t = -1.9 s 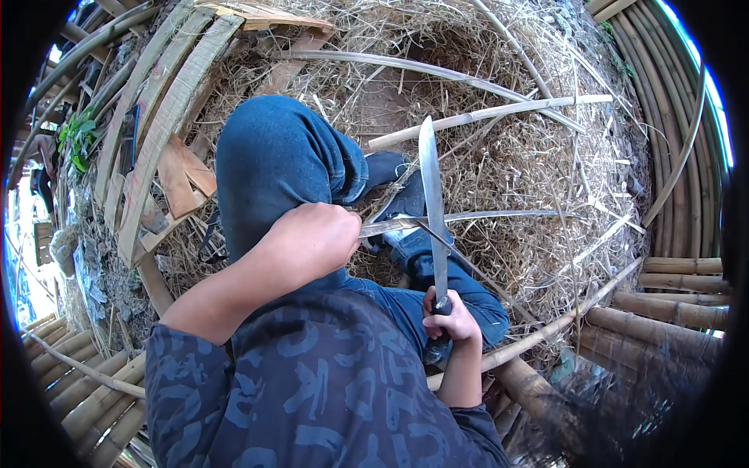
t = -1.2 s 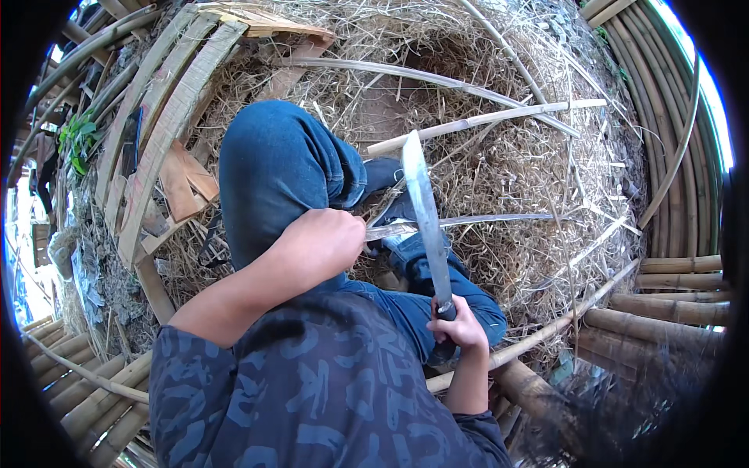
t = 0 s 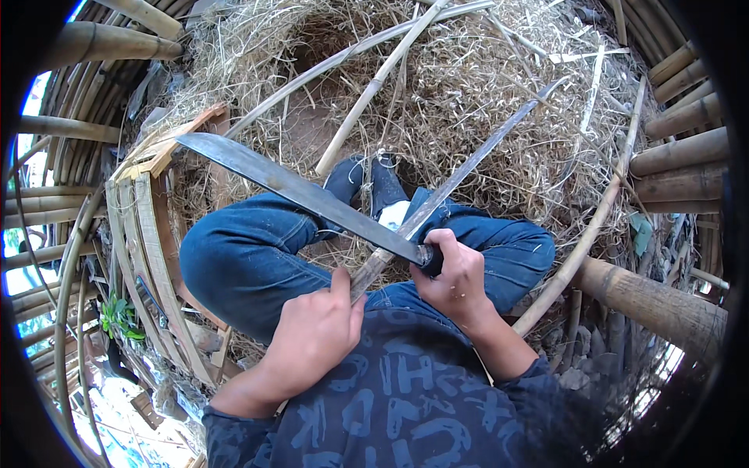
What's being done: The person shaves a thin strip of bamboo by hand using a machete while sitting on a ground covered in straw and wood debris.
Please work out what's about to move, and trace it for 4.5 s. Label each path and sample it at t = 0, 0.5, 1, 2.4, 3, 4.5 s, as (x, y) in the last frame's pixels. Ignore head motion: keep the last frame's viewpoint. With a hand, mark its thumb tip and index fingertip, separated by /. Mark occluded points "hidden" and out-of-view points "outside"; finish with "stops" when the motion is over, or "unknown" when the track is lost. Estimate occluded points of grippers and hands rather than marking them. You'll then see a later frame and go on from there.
machete with black handle: (322, 205) (338, 242) (356, 239) (463, 148) (352, 220) (462, 133)
long thin bamboo strip: (451, 184) (451, 199) (458, 200) (452, 184) (454, 174) (425, 185)
left hand: (360, 301)/(340, 283) (371, 309)/(359, 302) (374, 311)/(364, 307) (364, 304)/(357, 307) (356, 291)/(351, 297) (298, 327)/(296, 336)
right hand: (414, 261)/(429, 241) (431, 257)/(439, 247) (450, 254)/(457, 242) (495, 210)/(505, 207) (433, 229)/(437, 226) (490, 182)/(495, 180)

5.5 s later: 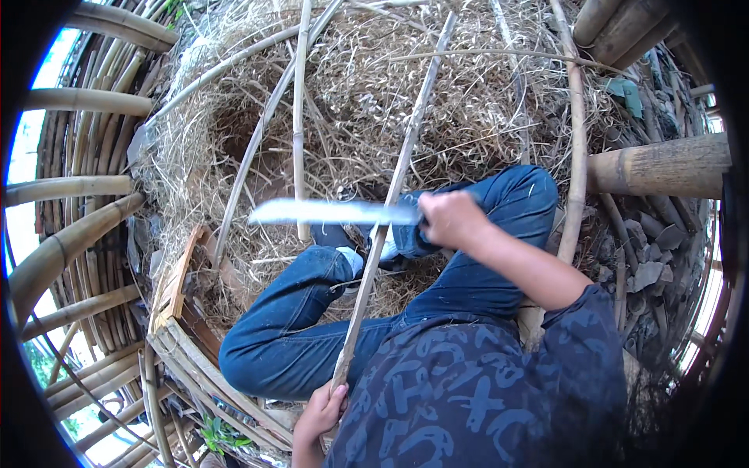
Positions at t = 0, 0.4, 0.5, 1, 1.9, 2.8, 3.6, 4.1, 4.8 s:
machete with black handle: (357, 213) (455, 80) (443, 89) (398, 167) (410, 92) (466, 72) (444, 146) (415, 139) (383, 174)
long thin bamboo strip: (396, 187) (403, 203) (393, 197) (379, 221) (391, 195) (415, 154) (390, 162) (356, 163) (364, 217)
left hand: (342, 388)/(346, 396) (341, 395)/(343, 400) (338, 398)/(339, 405) (337, 416)/(340, 421) (343, 391)/(345, 393) (343, 361)/(342, 362) (343, 383)/(342, 381) (353, 385)/(362, 392) (359, 378)/(365, 396)
right hand: (430, 219)/(435, 209) (494, 115)/(503, 112) (487, 122)/(494, 116) (466, 158)/(465, 154) (484, 100)/(489, 100) (524, 110)/(531, 105) (487, 194)/(498, 189) (429, 203)/(439, 212) (410, 249)/(422, 253)

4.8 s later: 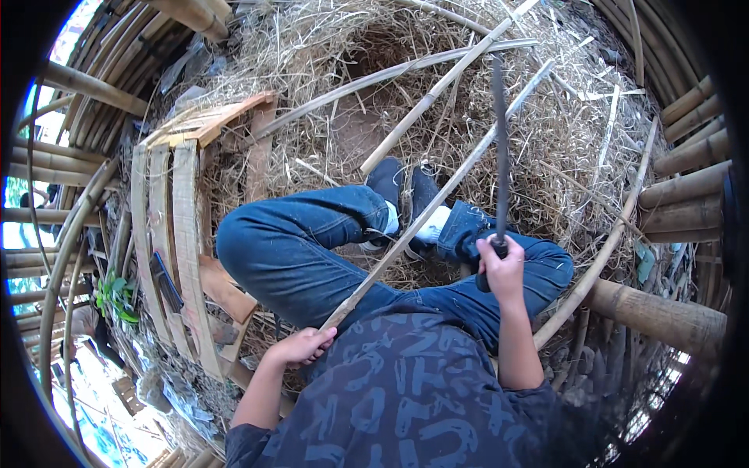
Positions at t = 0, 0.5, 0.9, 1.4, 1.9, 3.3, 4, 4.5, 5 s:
machete with black handle: (502, 175) (400, 193) (368, 233) (377, 239) (386, 242) (389, 230) (411, 211) (423, 192) (390, 235)
long thin bamboo strip: (442, 195) (444, 206) (458, 217) (470, 208) (466, 217) (460, 218) (449, 223) (447, 223) (458, 203)
left hand: (333, 327)/(324, 349) (353, 326)/(343, 348) (371, 311)/(365, 328) (393, 321)/(384, 324) (398, 332)/(388, 329) (400, 326)/(391, 324) (378, 344)/(369, 339) (371, 353)/(356, 347) (372, 356)/(359, 343)
right hand: (479, 240)/(484, 249) (427, 267)/(435, 269) (420, 291)/(438, 281) (439, 280)/(451, 272) (455, 273)/(463, 266) (458, 261)/(466, 252) (489, 241)/(496, 234) (470, 253)/(479, 250) (452, 252)/(459, 246)

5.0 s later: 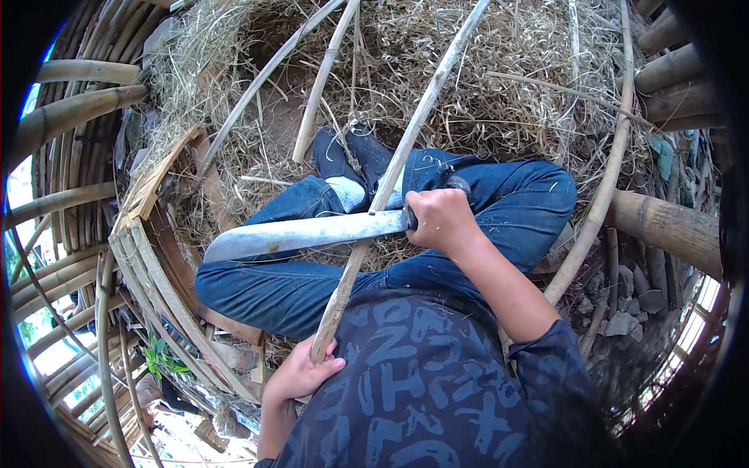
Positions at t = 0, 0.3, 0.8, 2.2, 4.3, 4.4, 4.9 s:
machete with black handle: (334, 229) (341, 196) (457, 80) (390, 145) (425, 140) (441, 121) (416, 148)
long thin bamboo strip: (398, 164) (394, 171) (402, 180) (404, 166) (387, 182) (388, 180) (403, 174)
left hand: (347, 366)/(332, 354) (346, 365)/(333, 354) (320, 381)/(321, 377) (313, 369)/(325, 367) (276, 362)/(275, 376) (277, 355)/(274, 368) (294, 346)/(290, 358)
right hand: (413, 222)/(418, 212) (426, 203)/(434, 191) (507, 130)/(514, 128) (462, 168)/(471, 162) (489, 160)/(497, 155) (502, 149)/(508, 146) (484, 164)/(493, 157)

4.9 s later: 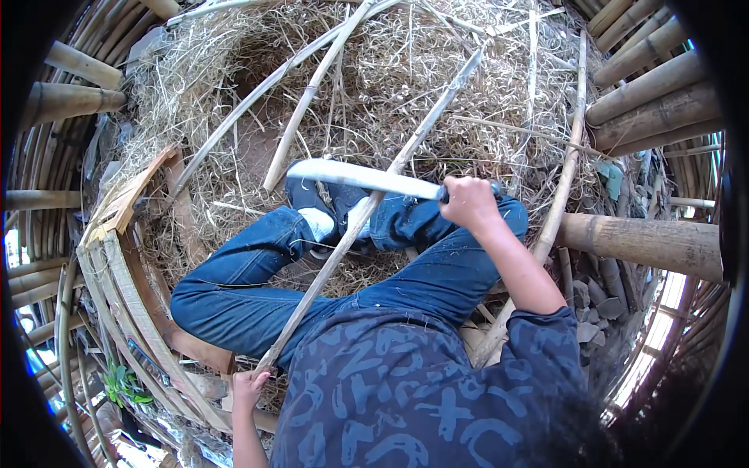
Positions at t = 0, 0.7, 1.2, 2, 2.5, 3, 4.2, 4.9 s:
machete with black handle: (386, 183) (392, 170) (396, 167) (505, 100) (515, 89) (519, 85) (539, 104) (521, 161)
long thin bamboo strip: (369, 207) (388, 200) (397, 196) (406, 199) (393, 194) (395, 190) (407, 172) (379, 205)
left hand: (267, 372)/(263, 385) (268, 366)/(263, 373) (269, 361)/(265, 364) (269, 358)/(252, 343) (267, 356)/(247, 343) (267, 354)/(248, 342) (269, 355)/(252, 348) (286, 358)/(282, 368)
right hand: (446, 197)/(454, 190) (455, 191)/(463, 186) (463, 180)/(472, 179) (529, 156)/(533, 157) (540, 149)/(544, 151) (541, 148)/(546, 149) (553, 162)/(556, 166) (490, 182)/(492, 192)

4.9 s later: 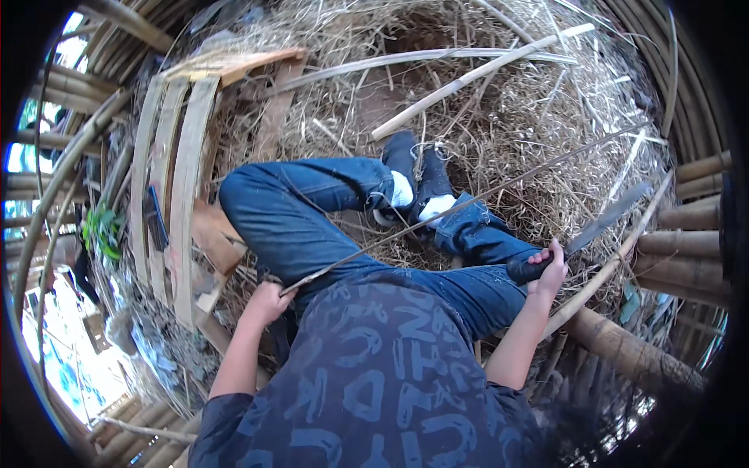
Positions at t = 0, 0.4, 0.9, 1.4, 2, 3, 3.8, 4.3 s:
machete with black handle: (585, 236) (588, 208) (576, 180) (623, 199) (587, 203) (538, 199) (452, 195) (520, 188)
long thin bamboo strip: (456, 207) (450, 229) (483, 243) (496, 228) (487, 214) (473, 224) (459, 204) (452, 198)
right hand: (555, 239)/(552, 248) (533, 242)/(532, 244) (529, 248)/(534, 245) (585, 248)/(590, 245) (551, 249)/(553, 251) (503, 245)/(507, 251) (447, 249)/(455, 254) (488, 223)/(495, 227)

